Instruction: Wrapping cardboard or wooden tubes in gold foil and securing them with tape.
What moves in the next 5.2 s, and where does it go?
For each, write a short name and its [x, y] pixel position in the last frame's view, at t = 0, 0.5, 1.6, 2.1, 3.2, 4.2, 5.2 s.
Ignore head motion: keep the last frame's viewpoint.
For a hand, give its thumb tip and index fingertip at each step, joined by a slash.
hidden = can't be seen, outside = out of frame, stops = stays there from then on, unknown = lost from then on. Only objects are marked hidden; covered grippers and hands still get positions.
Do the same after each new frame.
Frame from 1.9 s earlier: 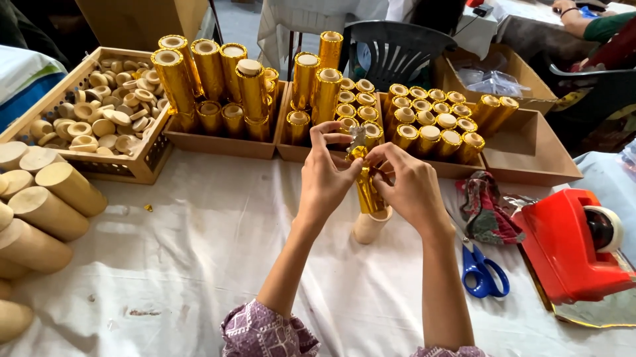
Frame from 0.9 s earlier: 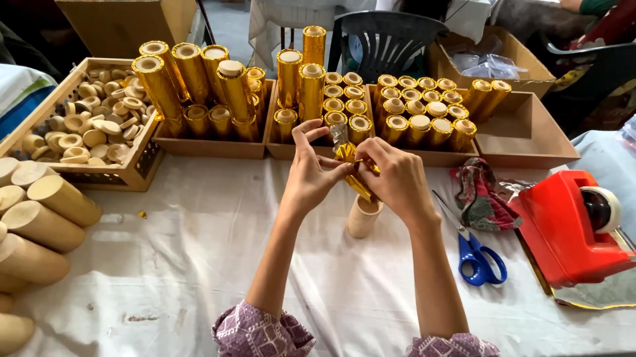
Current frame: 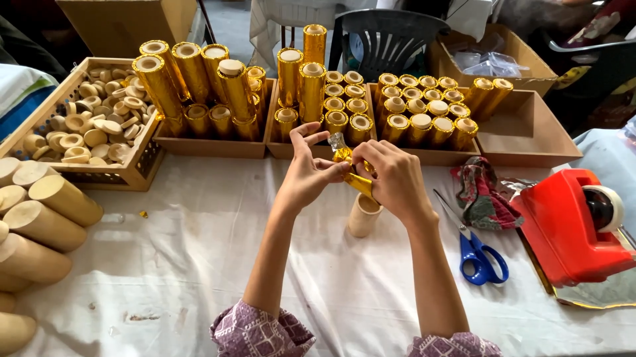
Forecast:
gold and silver foil sheet: [353, 173] [363, 171] [363, 166] [356, 175] [361, 168] [357, 153] [356, 146]
left hand: [347, 163]/[316, 127] [344, 168]/[318, 128] [303, 165]/[308, 159] [320, 172]/[319, 147] [322, 180]/[322, 157] [302, 147]/[282, 138] [304, 151]/[289, 122]
right hand: [356, 164]/[359, 158] [375, 147]/[382, 142] [399, 145]/[389, 130] [387, 149]/[379, 126] [394, 152]/[393, 120] [411, 139]/[422, 107] [406, 149]/[415, 116]

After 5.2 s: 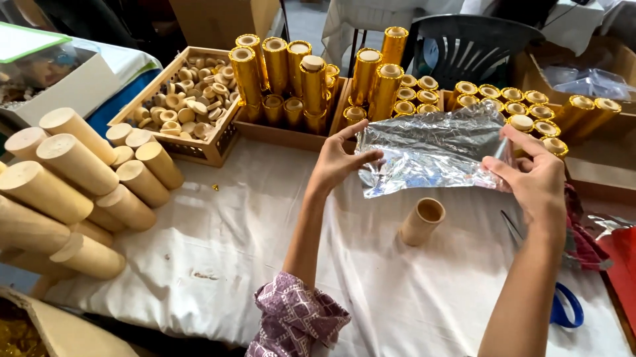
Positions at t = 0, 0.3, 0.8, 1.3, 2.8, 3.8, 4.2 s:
gold and silver foil sheet: [433, 152] [435, 161] [425, 161] [454, 166] [432, 252] [426, 205] [404, 167]
left hand: [379, 150]/[367, 120] [375, 172]/[366, 115] [365, 170]/[344, 113] [369, 128]/[375, 106] [459, 222]/[498, 210] [398, 188]/[393, 180] [373, 192]/[390, 180]
right hand: [490, 162]/[505, 129] [494, 168]/[516, 125] [479, 169]/[514, 119] [478, 171]/[492, 146] [459, 202]/[460, 180] [535, 193]/[480, 174] [449, 223]/[458, 182]

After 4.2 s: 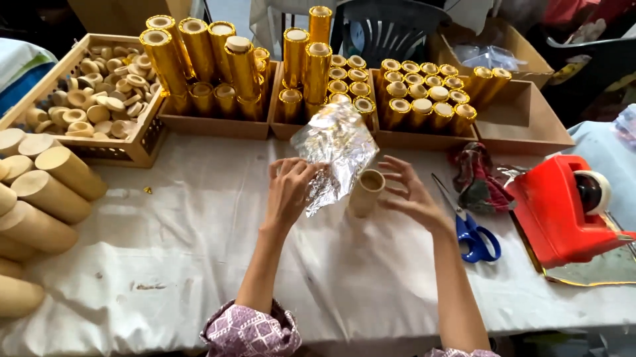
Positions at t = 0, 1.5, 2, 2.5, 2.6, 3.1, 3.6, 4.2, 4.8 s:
gold and silver foil sheet: [336, 152] [351, 194] [361, 173] [360, 189] [363, 188] [389, 198] [377, 177] [373, 172] [365, 179]
hollow wooden tube: [366, 193] [378, 203] [370, 228] [378, 220] [378, 220] [389, 232] [387, 220] [384, 213] [381, 211]
left hand: [310, 179]/[324, 166] [365, 223]/[352, 187] [352, 219]/[352, 188] [350, 206]/[351, 188] [350, 200]/[348, 188] [379, 253]/[387, 209] [372, 240]/[384, 209] [370, 224]/[376, 206] [371, 223]/[371, 201]
right hand: [381, 198]/[385, 159] [377, 225]/[376, 182] [369, 244]/[357, 214] [375, 237]/[366, 208] [376, 237]/[368, 207] [374, 232]/[375, 200] [375, 231]/[374, 205] [382, 232]/[377, 200] [379, 221]/[376, 204]

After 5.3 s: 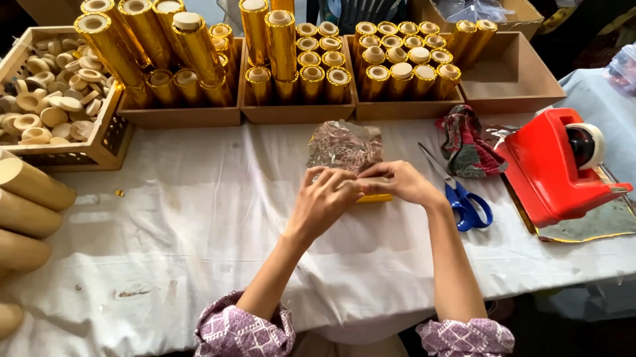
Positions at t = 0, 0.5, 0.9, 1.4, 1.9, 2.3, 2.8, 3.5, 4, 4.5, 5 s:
gold and silver foil sheet: [346, 155] [350, 159] [352, 161] [354, 159] [357, 163] [354, 176] [354, 186] [358, 184] stops
left hand: [360, 195]/[356, 186] [355, 204]/[357, 181] [350, 202]/[356, 176] [346, 199]/[355, 175] [346, 200]/[354, 176] [345, 184]/[336, 166] [336, 185]/[327, 153] [347, 192]/[340, 178] [335, 187]/[342, 175] [334, 181]/[337, 176] [346, 196]/[345, 170]
right hand: [364, 186]/[361, 178] [364, 178]/[366, 177] [366, 168]/[373, 159] [380, 164]/[392, 139] [369, 186]/[367, 163] [368, 184]/[370, 158] [370, 188]/[364, 166] [369, 182]/[366, 165] [374, 192]/[362, 170] [370, 186]/[360, 168] [372, 183]/[361, 168]

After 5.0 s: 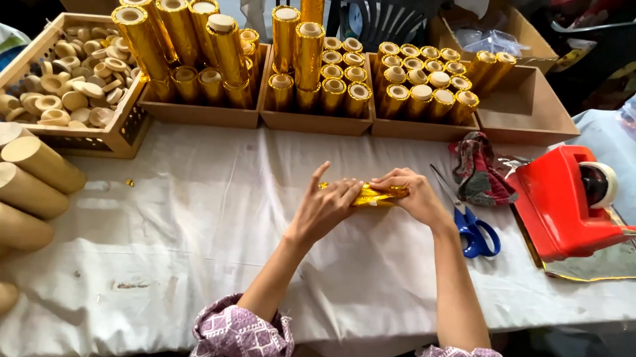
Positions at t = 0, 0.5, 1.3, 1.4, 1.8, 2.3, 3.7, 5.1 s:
gold and silver foil sheet: [370, 194] [365, 190] [363, 185] [363, 186] [364, 190] [366, 189] [357, 185] [352, 183]
hollow wooden tube: [370, 195] [365, 191] [363, 186] [363, 187] [364, 190] [366, 189] [357, 185] [352, 183]
left hand: [356, 209]/[359, 183] [352, 198]/[355, 179] [350, 203]/[355, 178] [345, 194]/[355, 177] [351, 202]/[356, 179] [352, 196]/[354, 175] [350, 198]/[351, 172] [347, 195]/[344, 170]
right hand: [383, 198]/[373, 183] [379, 202]/[372, 180] [380, 193]/[373, 178] [380, 194]/[373, 178] [378, 194]/[374, 178] [372, 200]/[369, 177] [368, 195]/[366, 184] [364, 191]/[358, 179]

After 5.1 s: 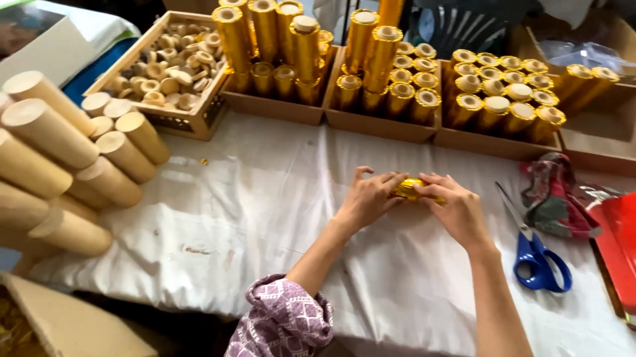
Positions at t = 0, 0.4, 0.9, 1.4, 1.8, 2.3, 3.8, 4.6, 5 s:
gold and silver foil sheet: [410, 189] [410, 190] [408, 185] [454, 158] [455, 161] [459, 177] [452, 180] [438, 182] [434, 175]
hollow wooden tube: [410, 189] [410, 190] [408, 185] [448, 167] [449, 169] [451, 181] [443, 186] [432, 190] [430, 181]
left hand: [403, 200]/[404, 176] [402, 200]/[404, 175] [404, 196]/[405, 168] [393, 176]/[402, 179] [397, 180]/[407, 185] [408, 189]/[403, 183] [407, 194]/[404, 186] [420, 216]/[416, 184] [404, 142]/[410, 137]
right hand: [422, 199]/[418, 186] [423, 199]/[422, 191] [413, 200]/[418, 172] [445, 181]/[457, 160] [448, 184]/[458, 161] [467, 178]/[478, 153] [456, 181]/[472, 157] [434, 199]/[449, 159] [489, 143]/[475, 131]

